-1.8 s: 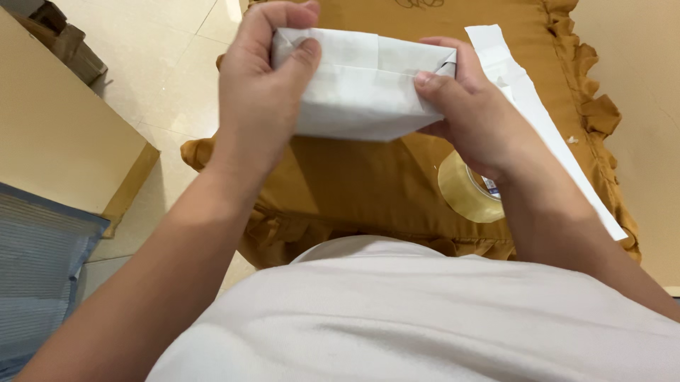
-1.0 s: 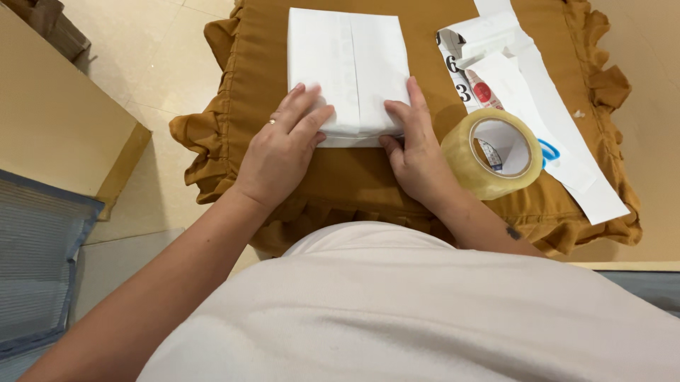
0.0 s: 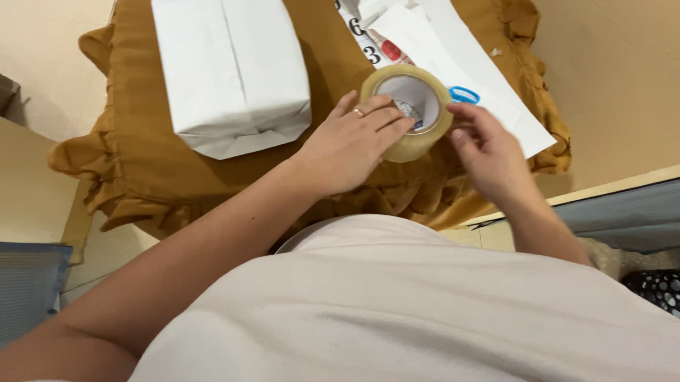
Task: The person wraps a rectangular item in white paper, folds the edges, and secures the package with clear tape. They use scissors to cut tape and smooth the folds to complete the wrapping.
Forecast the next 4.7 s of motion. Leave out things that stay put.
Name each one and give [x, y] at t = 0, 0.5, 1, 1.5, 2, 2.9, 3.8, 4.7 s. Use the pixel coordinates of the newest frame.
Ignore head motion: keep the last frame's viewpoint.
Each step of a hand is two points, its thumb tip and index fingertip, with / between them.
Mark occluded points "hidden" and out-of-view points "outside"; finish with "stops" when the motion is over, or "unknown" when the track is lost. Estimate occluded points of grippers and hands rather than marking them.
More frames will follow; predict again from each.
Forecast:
roll of clear tape: [406, 109] [397, 88] [381, 93] [383, 102] [380, 90] [386, 98] [395, 106] [418, 100]
left hand: [382, 148]/[412, 119] [401, 83]/[388, 71] [397, 79]/[382, 86] [400, 83]/[387, 88] [402, 116]/[383, 70] [409, 113]/[401, 93] [412, 110]/[402, 60] [459, 108]/[439, 62]
right hand: [455, 136]/[451, 112] [445, 121]/[448, 82] [433, 110]/[427, 80] [428, 107]/[431, 100] [421, 97]/[426, 92] [414, 103]/[418, 88] [421, 93]/[424, 94] [448, 75]/[455, 66]

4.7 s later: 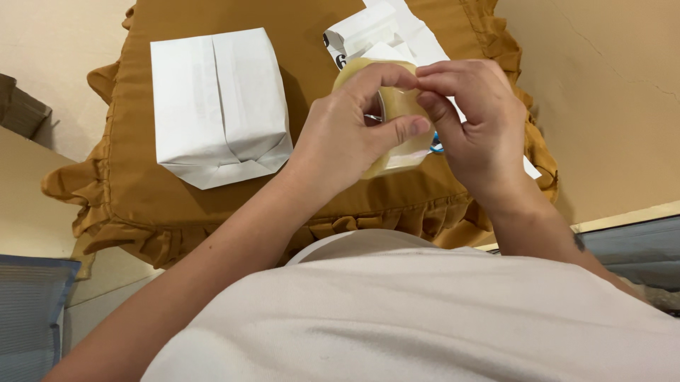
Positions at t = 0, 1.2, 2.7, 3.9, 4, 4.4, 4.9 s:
roll of clear tape: [385, 119] [402, 146] [378, 152] [375, 146] [374, 146] [373, 144] [369, 148]
blue-handled scissors: [436, 144] [436, 144] [436, 144] [426, 131] [424, 130] [441, 121] [442, 114]
left hand: [427, 126]/[410, 82] [425, 109]/[423, 88] [388, 103]/[386, 100] [386, 95]/[379, 96] [387, 93]/[382, 92] [384, 92]/[384, 89] [365, 68]/[384, 89]
right hand: [419, 94]/[424, 86] [431, 82]/[441, 85] [401, 118]/[407, 75] [438, 145]/[434, 121] [438, 145]/[433, 121] [458, 138]/[451, 124] [465, 144]/[441, 112]

